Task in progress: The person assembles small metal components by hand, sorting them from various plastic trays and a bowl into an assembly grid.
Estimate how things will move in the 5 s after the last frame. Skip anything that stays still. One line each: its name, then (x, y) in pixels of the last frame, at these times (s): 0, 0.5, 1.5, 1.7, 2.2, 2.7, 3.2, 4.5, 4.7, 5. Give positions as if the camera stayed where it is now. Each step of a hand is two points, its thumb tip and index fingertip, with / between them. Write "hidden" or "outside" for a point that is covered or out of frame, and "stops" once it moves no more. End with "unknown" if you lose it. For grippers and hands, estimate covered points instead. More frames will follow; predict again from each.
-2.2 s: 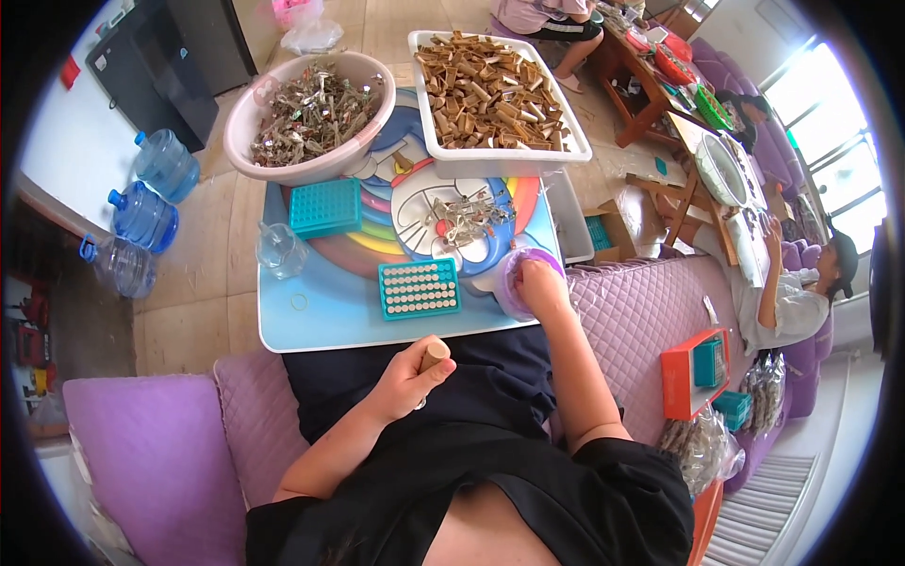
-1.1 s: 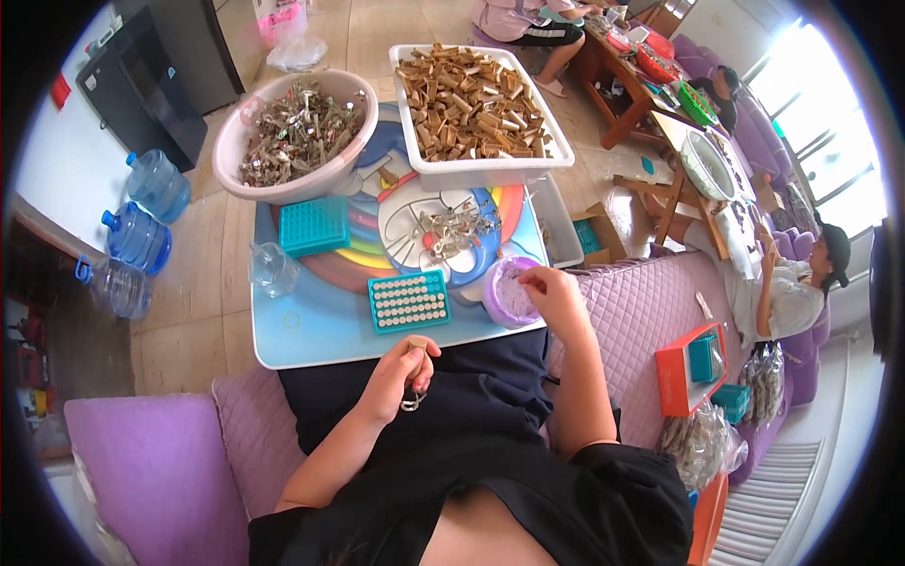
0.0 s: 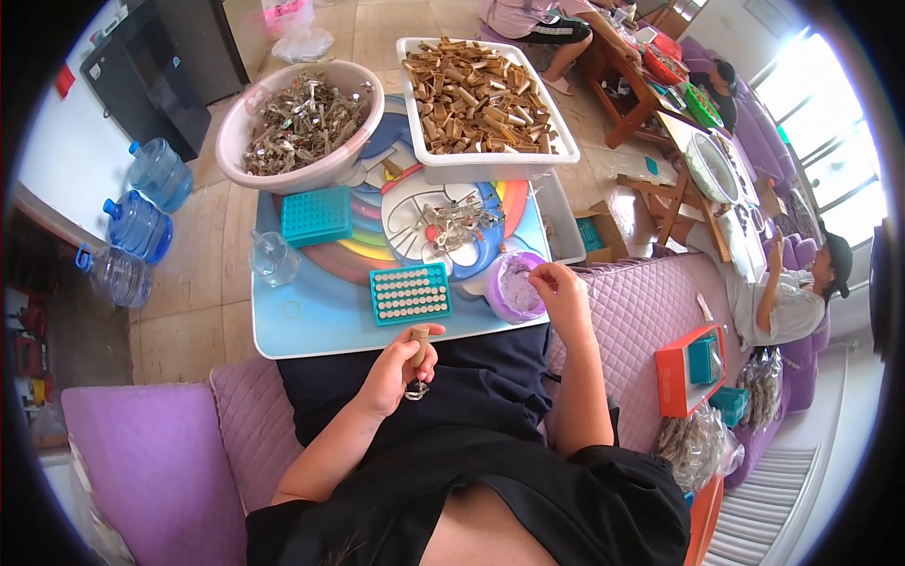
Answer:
brown cork-shaped light with wire bundle: (419, 344) (432, 337) (427, 336) (427, 334) (419, 332) (449, 367) (559, 248) hidden hidden hidden
tiny clear plastic piece: (530, 276) (470, 327) (438, 335) (439, 334) hidden hidden hidden hidden hidden hidden
left hand: (416, 342)/(442, 336) (434, 341)/(452, 323) (426, 340)/(445, 323) (426, 338)/(447, 324) (421, 337)/(436, 318) (439, 365)/(463, 342) (402, 342)/(434, 341) (251, 172)/(257, 178) stops
right hand: (537, 278)/(538, 274) (474, 326)/(474, 317) (448, 336)/(450, 327) (447, 337)/(450, 327) (433, 334)/(436, 323) (464, 370)/(455, 347) (577, 254)/(575, 257) (527, 155)/(512, 155) stops

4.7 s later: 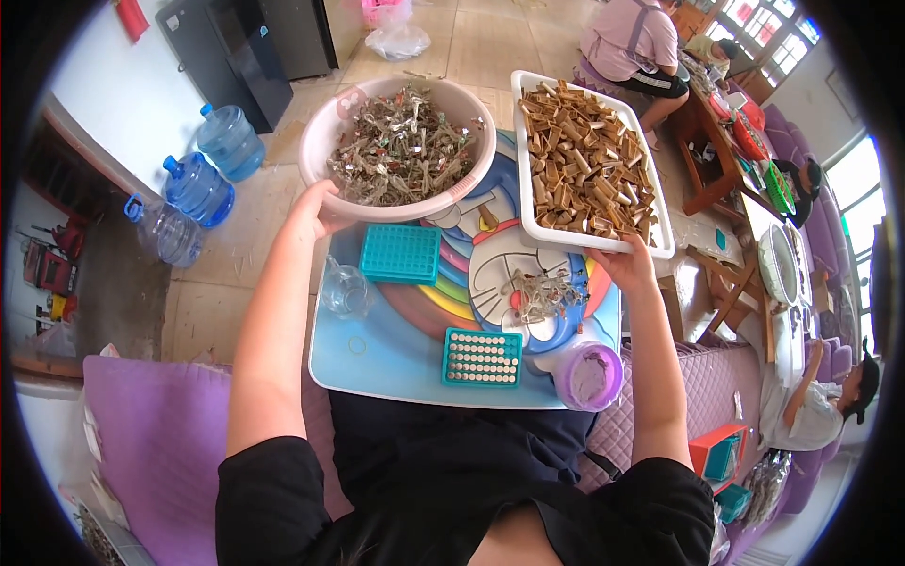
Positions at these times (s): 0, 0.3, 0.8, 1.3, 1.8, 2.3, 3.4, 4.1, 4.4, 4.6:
brown half shell: hidden hidden hidden hidden hidden (560, 203) hidden (440, 393) (462, 416) (464, 419)
wire bundle with metal component: hidden hidden hidden hidden hidden hidden (458, 141) (514, 363) (499, 408) (502, 409)
left hand: (335, 186)/(339, 189) (335, 190)/(341, 194) (332, 189)/(324, 202) (456, 413)/(465, 402) (479, 443)/(491, 434) (465, 423)/(475, 413) (431, 388)/(446, 390) (469, 391)/(470, 376) (497, 414)/(503, 399) (498, 415)/(500, 404)
right hand: (622, 235)/(608, 229) (620, 239)/(604, 231) (616, 255)/(598, 265) (564, 209)/(564, 193) (548, 214)/(549, 195) (558, 213)/(559, 203) (475, 143)/(469, 132) (512, 372)/(517, 357) (509, 412)/(512, 400) (510, 413)/(511, 399)

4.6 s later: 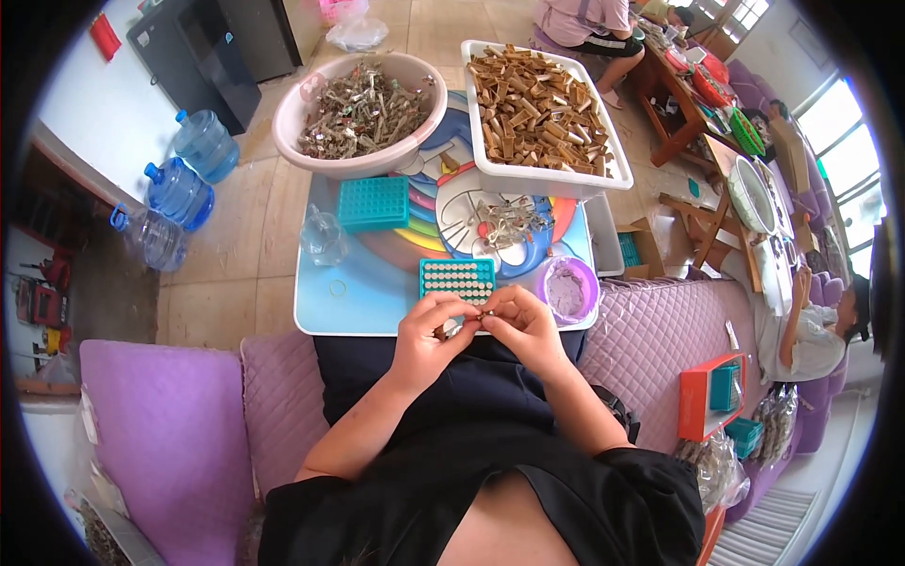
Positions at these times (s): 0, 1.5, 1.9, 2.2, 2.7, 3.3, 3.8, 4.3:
brown half shell: (443, 331) (453, 315) (462, 322) (466, 327) (460, 316) (442, 305) (441, 308) (444, 315)
wire bundle with metal component: (478, 317) (456, 369) (446, 373) (460, 372) (458, 369) (460, 353) stops
left hand: (475, 324)/(475, 310) (456, 331)/(450, 302) (459, 338)/(458, 308) (461, 341)/(464, 313) (455, 328)/(459, 302) (439, 307)/(440, 286) (432, 307)/(435, 287) (431, 306)/(438, 297)
right hand: (487, 320)/(486, 306) (468, 328)/(467, 323) (470, 330)/(476, 327) (473, 330)/(471, 307) (469, 324)/(454, 298) (458, 334)/(462, 297) (456, 335)/(467, 315) (462, 331)/(472, 313)

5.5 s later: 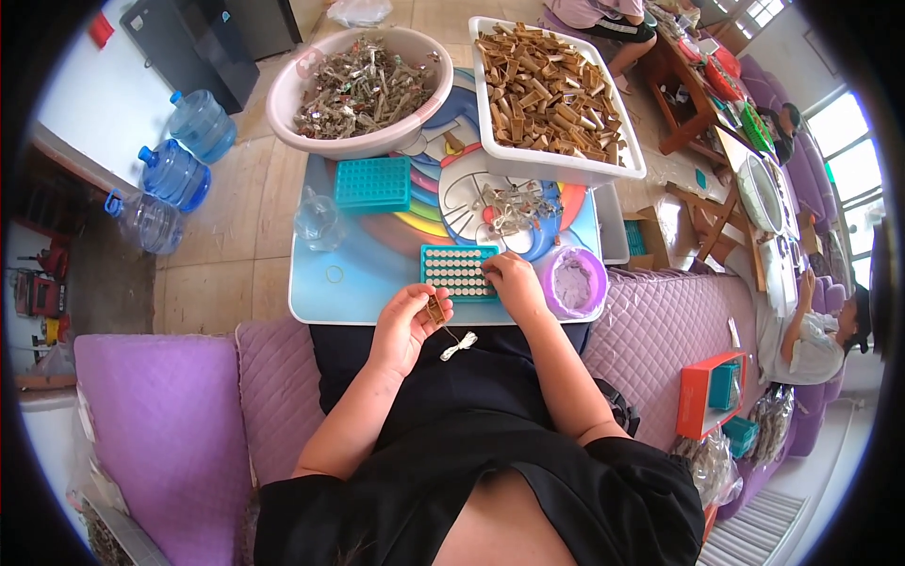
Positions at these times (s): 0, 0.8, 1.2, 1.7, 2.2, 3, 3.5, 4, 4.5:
brown half shell: (434, 308) (449, 309) (453, 313) (454, 315) (444, 309) (455, 310) (449, 303) (447, 295) (439, 302)
silver button battery: (485, 272) (449, 295) (450, 298) hidden hidden hidden hidden hidden hidden
silver button battery: hidden hidden hidden hidden (489, 283) (453, 303) hidden hidden hidden
left hand: (422, 295)/(431, 290) (442, 301)/(449, 284) (448, 306)/(454, 287) (448, 306)/(456, 289) (435, 296)/(446, 286) (453, 310)/(458, 290) (453, 309)/(455, 284) (436, 300)/(447, 280) (425, 299)/(437, 280)
right hand: (492, 275)/(488, 266) (462, 306)/(460, 296) (464, 308)/(462, 299) (463, 307)/(462, 298) (497, 285)/(495, 275) (466, 307)/(467, 296) (458, 303)/(462, 274) (453, 296)/(441, 282) (512, 130)/(522, 126)

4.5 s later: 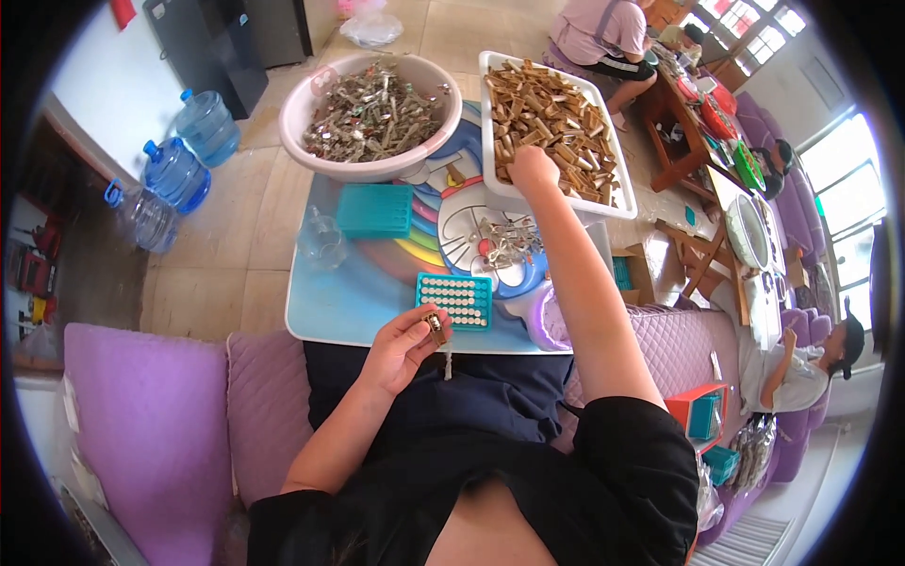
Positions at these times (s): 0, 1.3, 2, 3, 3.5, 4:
wire bundle with metal component: (448, 365) hidden (450, 378) (444, 372) (446, 372) (430, 370)
right hand: (512, 165)/(521, 161) (454, 367)/(442, 343) (452, 375)/(440, 350) (452, 372)/(442, 348) (453, 372)/(441, 348) (445, 373)/(434, 351)

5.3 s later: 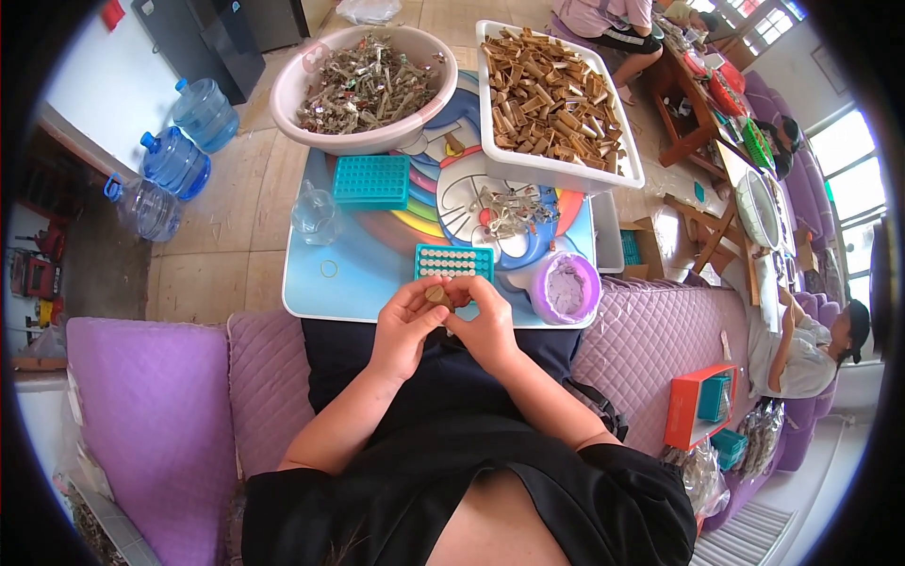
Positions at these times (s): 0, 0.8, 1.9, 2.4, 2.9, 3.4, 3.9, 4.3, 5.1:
brown half shell: (436, 294) (435, 305) (458, 330) (463, 329) (437, 338) (437, 328) (449, 324) (458, 327) (449, 317)
wire bundle with metal component: hidden hidden (485, 362) (461, 357) (465, 368) (447, 373) (441, 376) (446, 380) (441, 375)
brown half shell: (443, 300) (436, 309) (460, 332) (463, 332) (437, 340) (438, 331) (450, 327) (459, 331) (449, 320)
tiny clear plastic piece: hidden hidden hidden hidden hidden hidden (554, 272) (470, 324) (459, 317)
left hand: (438, 307)/(439, 280) (447, 319)/(448, 292) (459, 344)/(460, 316) (463, 336)/(463, 314) (458, 344)/(449, 332) (462, 341)/(458, 336) (464, 330)/(466, 327) (462, 330)/(482, 318) (457, 327)/(469, 313)
right hand: (438, 313)/(448, 288) (449, 335)/(457, 289) (468, 348)/(471, 314) (453, 336)/(449, 303) (556, 284)/(557, 271) (548, 286)/(553, 280) (558, 281)/(559, 274) (480, 323)/(481, 313) (467, 321)/(467, 304)

